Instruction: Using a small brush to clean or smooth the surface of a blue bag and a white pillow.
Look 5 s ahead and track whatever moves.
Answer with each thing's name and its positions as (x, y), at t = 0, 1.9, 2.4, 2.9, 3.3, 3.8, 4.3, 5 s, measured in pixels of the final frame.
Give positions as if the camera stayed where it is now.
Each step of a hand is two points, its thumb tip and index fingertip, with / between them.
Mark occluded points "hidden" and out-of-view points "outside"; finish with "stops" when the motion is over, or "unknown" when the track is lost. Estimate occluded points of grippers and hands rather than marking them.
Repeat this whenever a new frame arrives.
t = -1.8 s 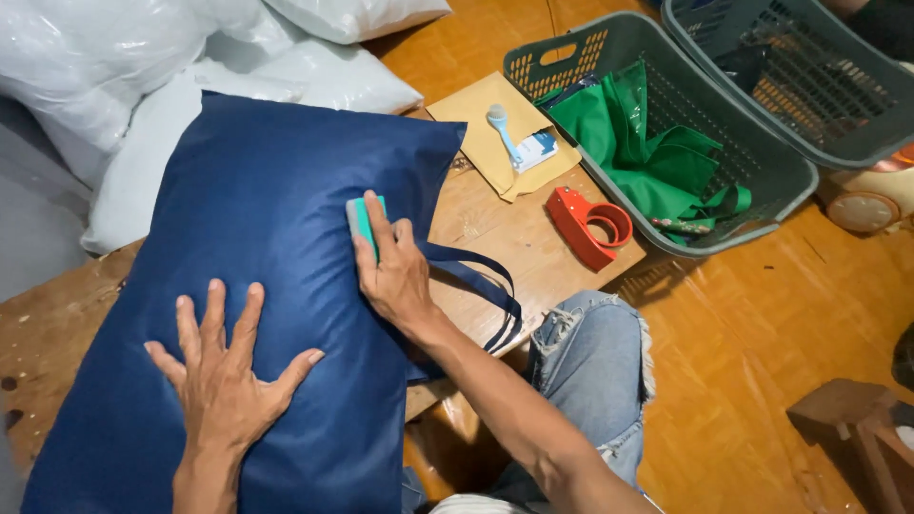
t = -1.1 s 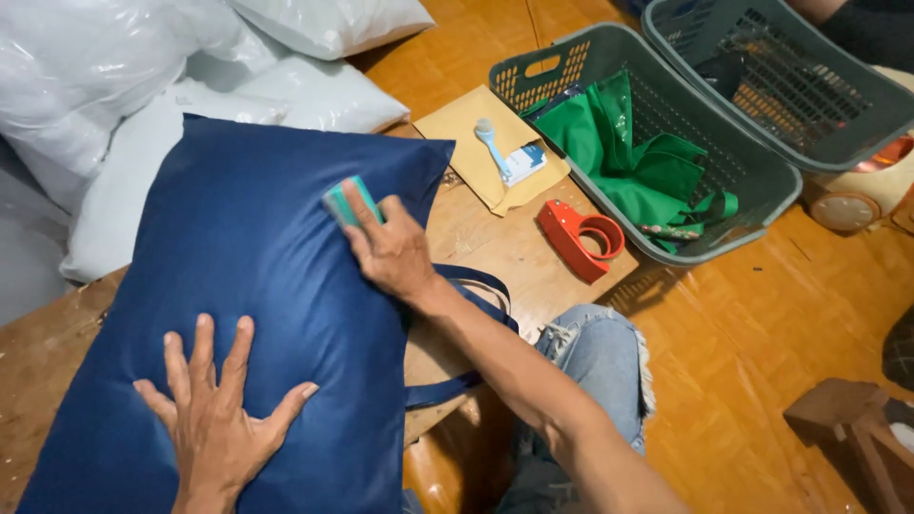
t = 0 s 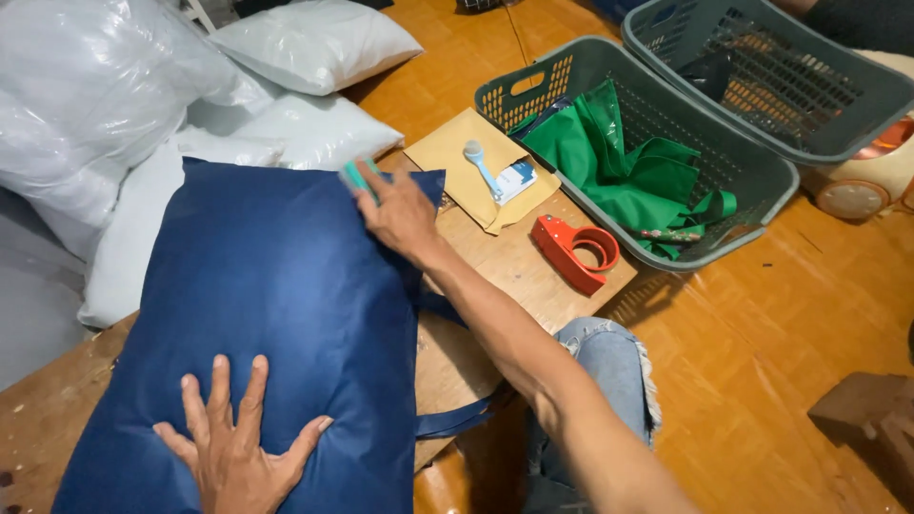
teal scrub brush: (361, 180) (276, 333) (359, 177) outside (254, 219) (145, 432) outside (203, 261)
stuffed navy blue bag: (271, 357) hidden hidden (282, 374) (252, 385) (264, 394) (247, 392) (246, 406)
right hand: (358, 188)/(358, 162) (290, 371)/(277, 342) (360, 191)/(364, 168) outside (256, 241)/(255, 206) (174, 439)/(136, 440) outside (216, 277)/(202, 237)

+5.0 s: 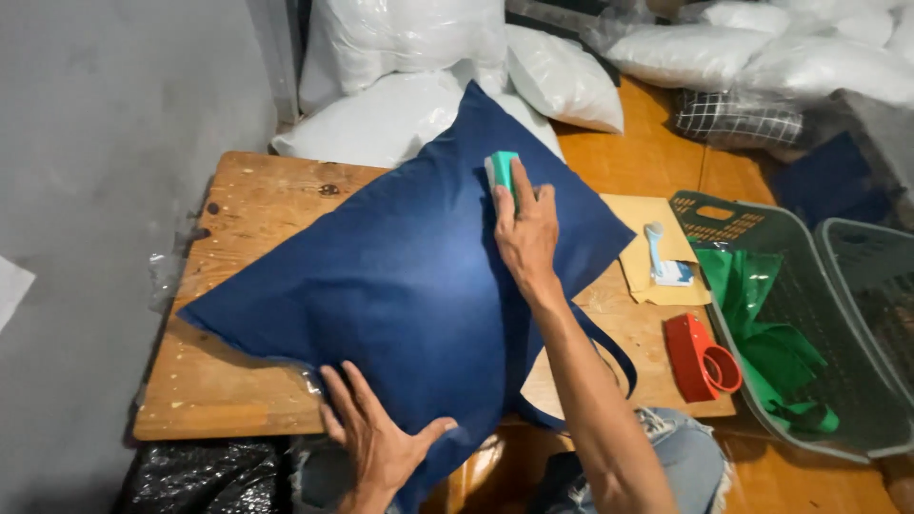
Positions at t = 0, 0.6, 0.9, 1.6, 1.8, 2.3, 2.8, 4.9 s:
teal scrub brush: (503, 174) (500, 188) (487, 187) (437, 230) (372, 435) (390, 424) (541, 205) (360, 268)
stuffed navy blue bag: (421, 286) (431, 301) (421, 307) (418, 310) (414, 303) (398, 304) (411, 308) (423, 323)
left hand: (451, 421)/(346, 371) (435, 396)/(416, 341) (341, 409)/(334, 416) (351, 425)/(355, 421) (366, 449)/(351, 425) (354, 464)/(349, 432) (355, 434)/(350, 430) (303, 423)/(294, 408)
right hand: (503, 189)/(513, 160) (499, 204)/(511, 171) (486, 205)/(498, 169) (443, 252)/(439, 207) (384, 455)/(353, 443) (401, 435)/(376, 432) (532, 233)/(541, 203) (389, 281)/(364, 262)

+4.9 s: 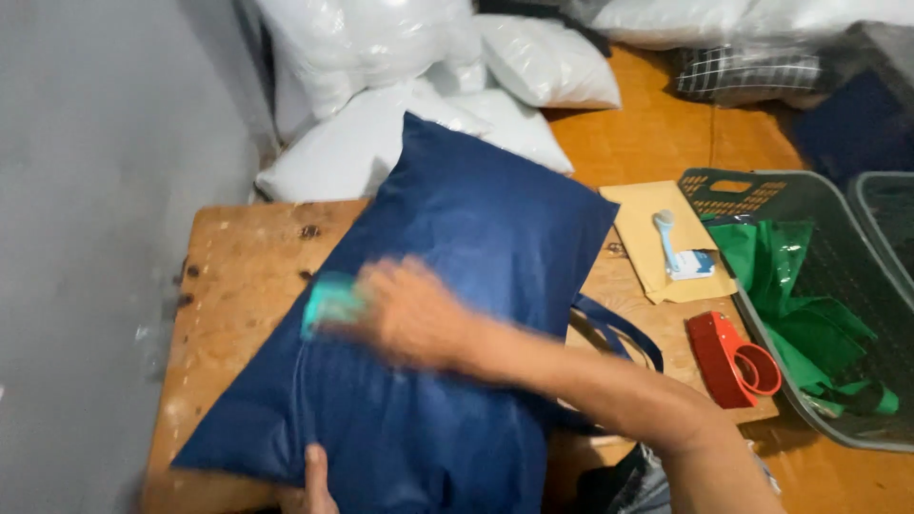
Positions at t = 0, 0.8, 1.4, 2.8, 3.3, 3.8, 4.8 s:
teal scrub brush: (333, 306) (282, 412) (295, 274) (302, 322) (433, 148) (478, 193) (434, 415)
stuffed navy blue bag: (421, 336) (440, 314) (431, 324) hidden hidden (416, 343) (418, 333)
left hand: (312, 457)/(302, 441) (273, 449)/(305, 436) (257, 435)/(271, 465) unknown
right hand: (367, 314)/(337, 299) (316, 416)/(279, 394) (310, 286)/(312, 279) (338, 336)/(329, 325) (427, 173)/(422, 153) (479, 221)/(480, 195) (452, 413)/(427, 400)

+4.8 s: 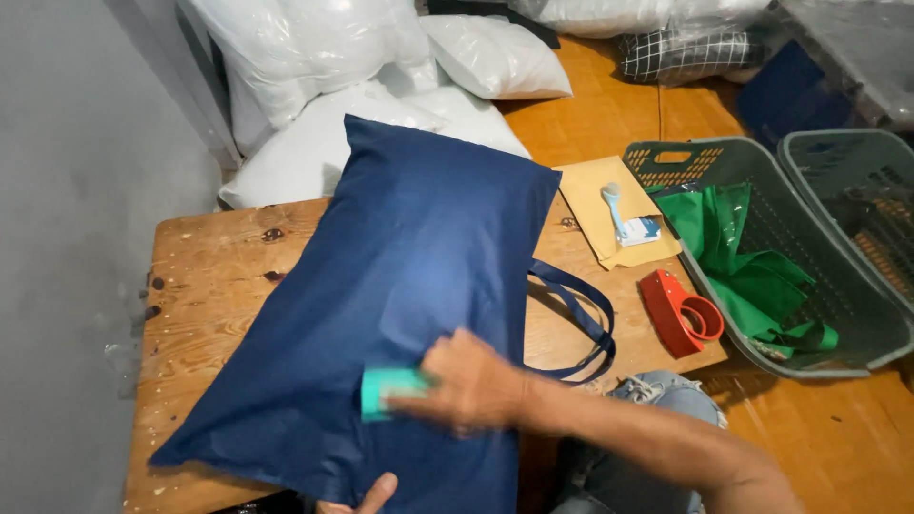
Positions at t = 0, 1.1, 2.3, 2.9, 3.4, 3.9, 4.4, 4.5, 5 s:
teal scrub brush: (391, 391) (508, 246) (536, 192) (514, 166) (484, 160) (442, 151) (398, 152) (428, 126) (411, 130)
stuffed navy blue bag: (386, 328) (342, 316) (358, 288) (355, 288) (358, 299) stops
left hand: (372, 472)/(364, 443) (307, 387)/(201, 328) (416, 377)/(371, 320) (423, 381)/(376, 330) (428, 390)/(382, 342) (432, 394)/(386, 350) stops
right hand: (409, 388)/(383, 377) (501, 283)/(521, 258) (530, 208)/(535, 190) (505, 186)/(508, 165) (483, 173)/(484, 153) (436, 178)/(430, 154) (390, 175)/(394, 173) (426, 137)/(431, 134) (408, 143)/(408, 129)

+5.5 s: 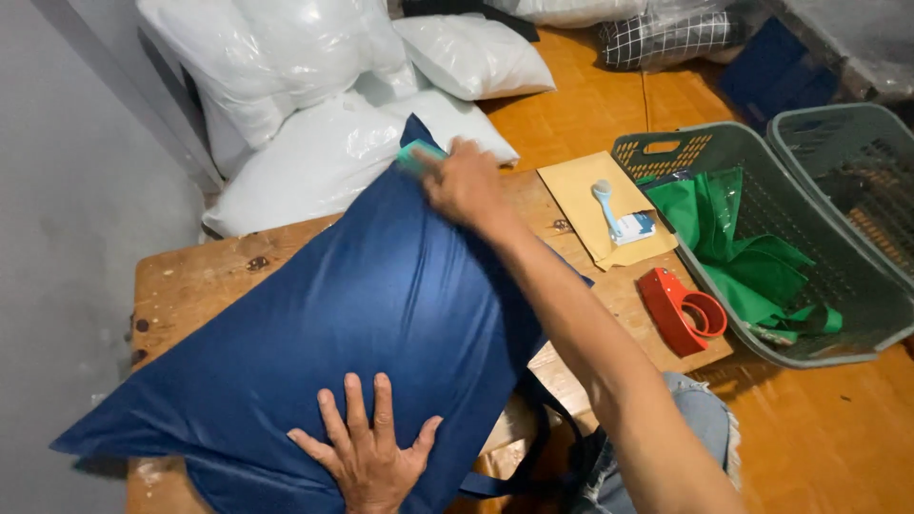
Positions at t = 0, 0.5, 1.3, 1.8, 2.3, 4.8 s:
teal scrub brush: (420, 157) (416, 223) (543, 237) (557, 258) (539, 318) (238, 305)
left hand: (432, 416)/(379, 378) (434, 418)/(381, 380) (433, 420)/(381, 376) (428, 417)/(377, 369) (232, 432)/(162, 450) unknown
right hand: (419, 182)/(406, 157) (425, 248)/(410, 219) (539, 253)/(547, 226) (549, 282)/(563, 252) (545, 321)/(535, 318) (281, 266)/(286, 271)

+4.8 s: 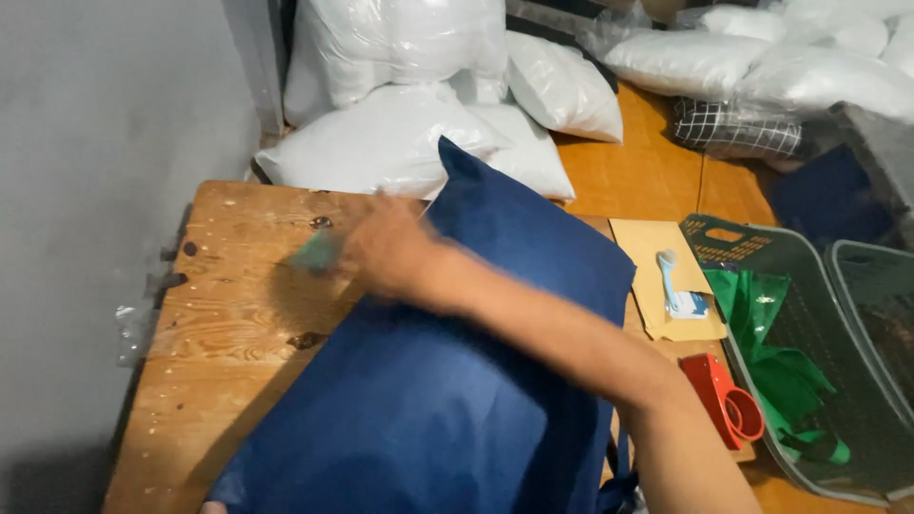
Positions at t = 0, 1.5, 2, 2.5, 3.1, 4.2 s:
teal scrub brush: (317, 254) (267, 423) (265, 433) (315, 409) (439, 231) (519, 225)
stuffed navy blue bag: hidden hidden (467, 362) (455, 363) (465, 376) (447, 364)
right hand: (370, 231)/(371, 237) (284, 454)/(240, 428) (292, 458)/(254, 434) (338, 427)/(297, 414) (458, 234)/(451, 225) (521, 246)/(516, 222)

